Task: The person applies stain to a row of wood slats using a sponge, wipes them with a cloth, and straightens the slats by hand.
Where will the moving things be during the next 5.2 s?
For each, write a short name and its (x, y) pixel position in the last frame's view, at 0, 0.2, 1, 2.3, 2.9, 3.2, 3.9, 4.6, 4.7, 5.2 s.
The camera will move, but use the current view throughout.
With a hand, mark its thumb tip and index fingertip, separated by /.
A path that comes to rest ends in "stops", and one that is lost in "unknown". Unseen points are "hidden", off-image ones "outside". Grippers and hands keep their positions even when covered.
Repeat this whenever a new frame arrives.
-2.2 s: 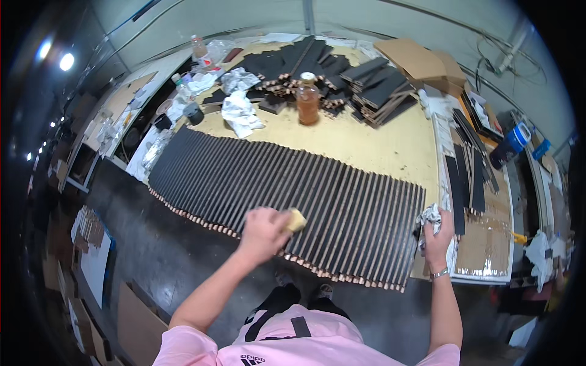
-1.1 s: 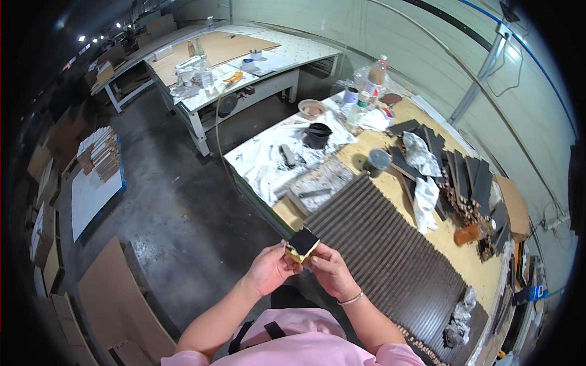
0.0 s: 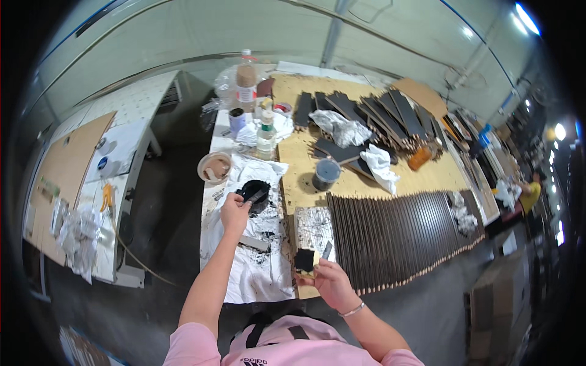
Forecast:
yellow sponge with black-stained face: (306, 262) (297, 249) (276, 215) (274, 209) (275, 210) (274, 211) (289, 234) (369, 241) (363, 241) (354, 224)
left hand: (250, 203)/(242, 200) (243, 204)/(242, 198) (239, 196)/(239, 196) (247, 211)/(248, 212) (249, 212)/(248, 212) (252, 213)/(251, 212) (276, 245)/(286, 240) (367, 253)/(369, 239) (363, 252)/(359, 238) (353, 235)/(352, 223)
right hand: (314, 267)/(300, 259) (305, 254)/(294, 245) (285, 215)/(279, 217) (283, 208)/(276, 210) (286, 208)/(278, 211) (285, 212)/(277, 213) (307, 235)/(296, 234) (418, 237)/(410, 239) (452, 218)/(454, 206) (454, 217)/(456, 215)

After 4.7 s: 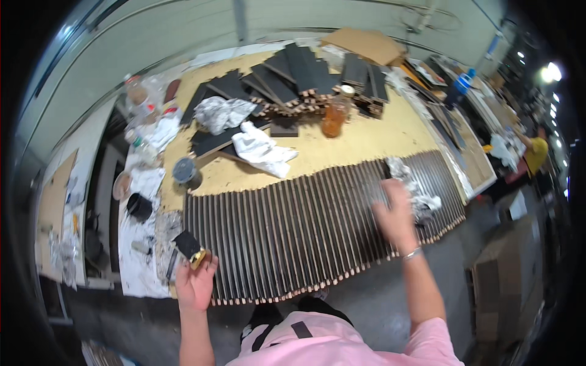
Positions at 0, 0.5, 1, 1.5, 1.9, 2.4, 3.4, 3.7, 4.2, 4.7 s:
yellow sponge with black-stained face: (190, 249) (212, 224) (234, 206) (268, 200) (261, 198) (187, 210) (182, 193) (189, 220) (192, 266) (210, 196)
left hand: (184, 262)/(191, 245) (213, 237)/(205, 224) (236, 218)/(227, 205) (264, 212)/(256, 196) (264, 209)/(254, 196) (191, 215)/(178, 210) (185, 205)/(177, 197) (192, 234)/(184, 226) (200, 277)/(186, 267) (213, 208)/(202, 197)
right hand: (379, 203)/(381, 184) (408, 194)/(412, 191) (409, 193)/(411, 188) (403, 195)/(404, 191) (401, 196)/(403, 192) (402, 198)/(405, 193) (407, 197)/(409, 192) stops

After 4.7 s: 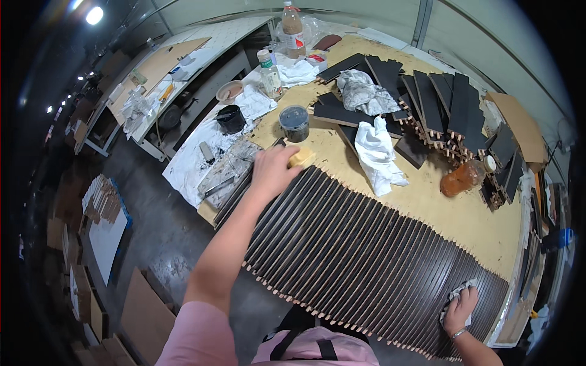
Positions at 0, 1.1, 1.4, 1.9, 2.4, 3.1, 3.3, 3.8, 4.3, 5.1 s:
yellow sponge with black-stained face: (301, 158) (240, 271) (320, 208) (334, 269) (357, 240) (386, 213) (376, 196) (264, 262) (315, 292) (292, 312)
left hand: (295, 171)/(293, 154) (233, 283)/(235, 263) (308, 224)/(311, 203) (332, 277)/(334, 259) (351, 252)/(360, 237) (375, 224)/(381, 206) (375, 213)/(378, 193) (276, 270)/(270, 254) (309, 302)/(310, 287) (293, 318)/(293, 303)

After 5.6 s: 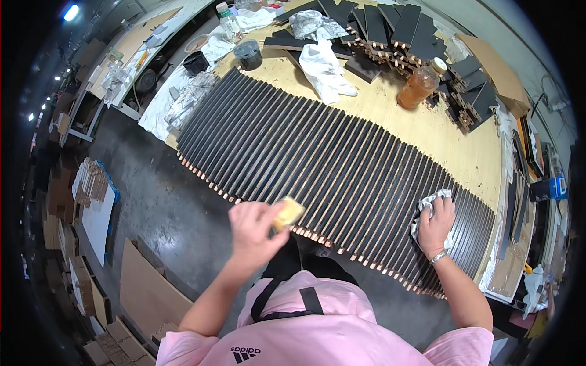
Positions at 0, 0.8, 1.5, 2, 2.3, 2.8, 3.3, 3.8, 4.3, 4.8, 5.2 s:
yellow sponge with black-stained face: (287, 213) (271, 219) (264, 225) (281, 207) (187, 168) (225, 190) (185, 160) (177, 148) (175, 156) stops
crumpled stained white cloth: (432, 215) (432, 214) (435, 214) (432, 216) (430, 215) (427, 215) (428, 215) (430, 215) (381, 175) stops
left hand: (279, 230)/(279, 208) (268, 231)/(266, 211) (258, 238)/(259, 219) (274, 223)/(272, 202) (192, 179)/(181, 165) (217, 205)/(216, 186) (189, 169)/(180, 155) (177, 156)/(168, 145) (173, 164)/(170, 156) stops
right hand: (428, 208)/(432, 205) (428, 209)/(432, 207) (426, 208)/(431, 205) (427, 208)/(432, 206) (430, 209)/(434, 208) (434, 213)/(438, 209) (436, 215)/(441, 208) (434, 217)/(440, 211) (400, 154)/(403, 136) (253, 88)/(255, 71) (254, 87)/(255, 72)

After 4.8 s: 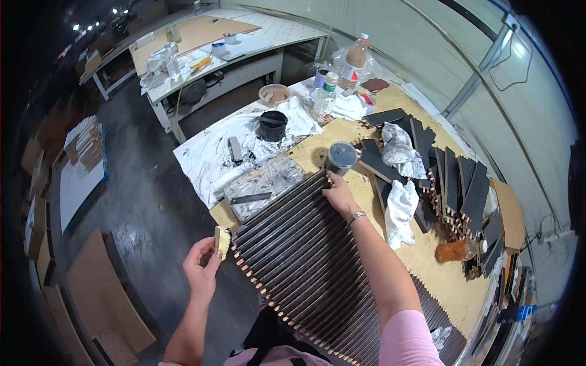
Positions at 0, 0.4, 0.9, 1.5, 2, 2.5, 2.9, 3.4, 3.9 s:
yellow sponge with black-stained face: (223, 242) (221, 238) (233, 243) (233, 251) (222, 255) (302, 267) (367, 240) (390, 240) (403, 245)
crumpled stained white cloth: (440, 338) (440, 338) (440, 338) (440, 338) (428, 351) (430, 349) (436, 347) (441, 346) (444, 346)
left hand: (219, 252)/(214, 239) (218, 248)/(212, 236) (232, 256)/(225, 240) (225, 262)/(224, 247) (222, 263)/(219, 248) (294, 277)/(301, 264) (357, 245)/(366, 234) (384, 248)/(391, 237) (393, 251)/(401, 242)
right hand: (323, 191)/(328, 170) (326, 191)/(329, 172) (332, 187)/(339, 170) (425, 271)/(428, 260) (432, 340)/(442, 331) (426, 342)/(435, 333) (423, 341)/(432, 334) stops

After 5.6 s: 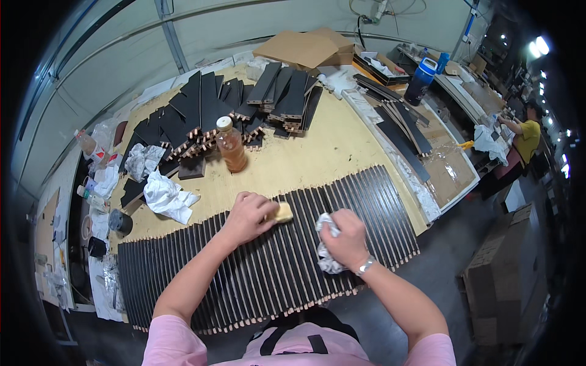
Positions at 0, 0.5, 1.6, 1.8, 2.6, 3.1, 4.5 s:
yellow sponge with black-stained face: (281, 212) (277, 181) (385, 183) (405, 219) (156, 289) (103, 269) hidden
crumpled stained white cloth: (330, 244) (422, 214) (415, 209) (426, 208) (411, 226) (295, 302) (292, 286)
left hand: (271, 218)/(273, 208) (275, 188)/(274, 177) (381, 196)/(383, 182) (398, 232)/(402, 215) (144, 299)/(156, 295) (96, 267)/(105, 268) (284, 290)/(288, 257)
right hand: (326, 224)/(331, 226) (420, 198)/(424, 198) (406, 194)/(409, 194) (428, 197)/(429, 194) (423, 202)/(421, 201) (302, 289)/(307, 294) (312, 257)/(305, 250)

